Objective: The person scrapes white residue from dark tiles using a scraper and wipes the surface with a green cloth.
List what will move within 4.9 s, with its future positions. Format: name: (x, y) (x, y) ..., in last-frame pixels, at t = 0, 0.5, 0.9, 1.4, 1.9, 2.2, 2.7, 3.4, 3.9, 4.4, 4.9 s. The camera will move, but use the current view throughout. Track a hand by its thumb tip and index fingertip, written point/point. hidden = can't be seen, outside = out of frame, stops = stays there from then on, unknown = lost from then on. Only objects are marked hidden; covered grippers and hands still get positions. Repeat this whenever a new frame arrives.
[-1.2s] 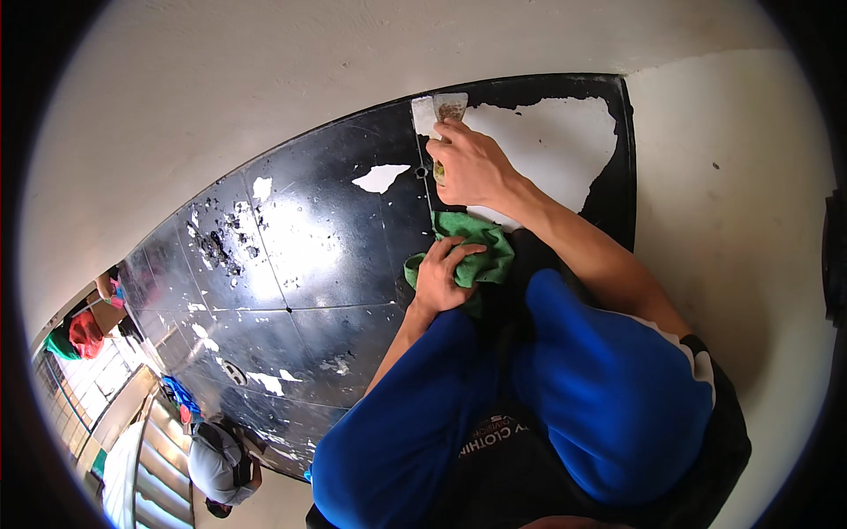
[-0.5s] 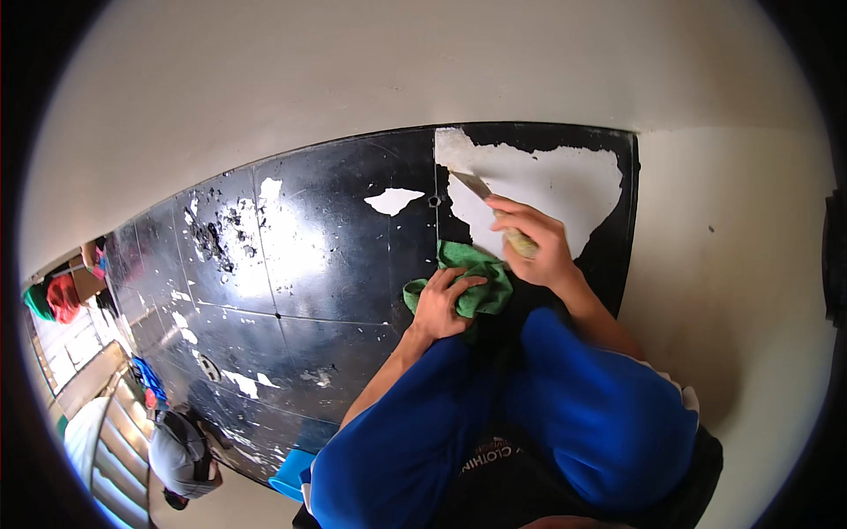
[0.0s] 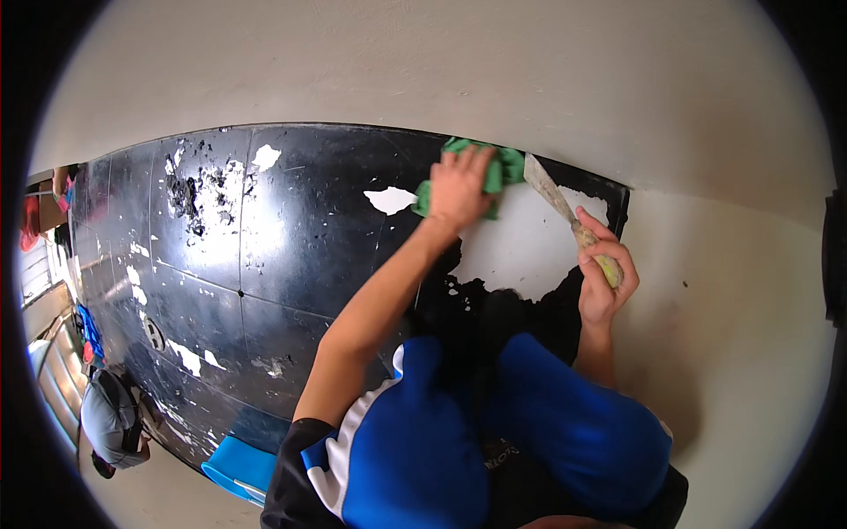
green cloth: (479, 172) (376, 158) (392, 158) (423, 219) (266, 176) (411, 221) stops
metal scraper with yellow handle: (574, 222) (554, 224) (570, 226) (538, 220) (538, 240) (509, 226) (484, 209) (485, 208) stops
left hand: (480, 194)/(484, 151) (378, 181)/(368, 141) (386, 172)/(378, 142) (406, 244)/(410, 199) (270, 193)/(256, 164) (417, 254)/(414, 213) (425, 259)/(422, 220) stops
right hand: (583, 254)/(585, 252) (562, 248)/(565, 242) (581, 254)/(584, 246) (553, 245)/(554, 238) (548, 261)/(547, 255) (509, 258)/(507, 227) (464, 250)/(470, 239) (469, 244)/(480, 234) stops

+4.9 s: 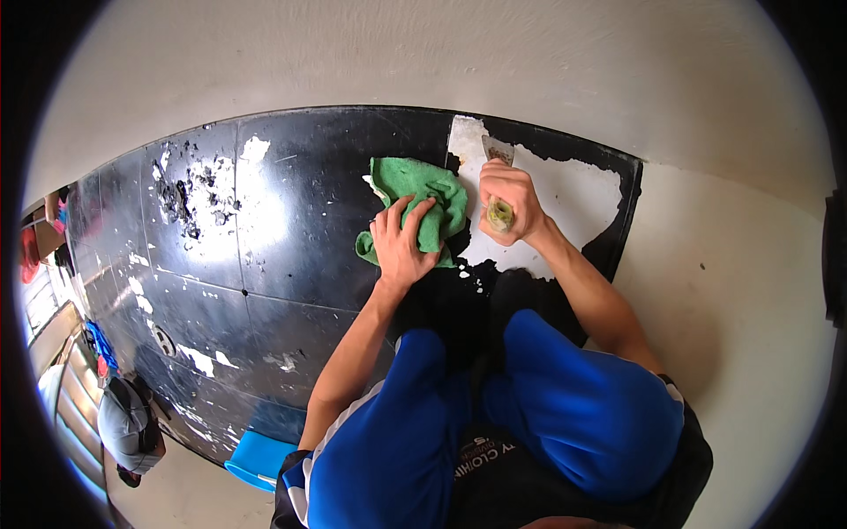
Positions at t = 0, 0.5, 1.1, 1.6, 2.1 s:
green cloth: (418, 202) (417, 202) (418, 203) (449, 196) (455, 137)
metal scraper with yellow handle: (499, 181) (496, 179) (502, 168) (566, 209) (639, 220)
left hand: (434, 240)/(430, 201) (434, 238)/(430, 199) (434, 238)/(430, 199) (460, 237)/(470, 194) (448, 155)/(453, 118)
right hand: (484, 219)/(496, 208) (485, 220)/(498, 206) (487, 213)/(500, 198) (578, 229)/(572, 212) (663, 253)/(656, 228)

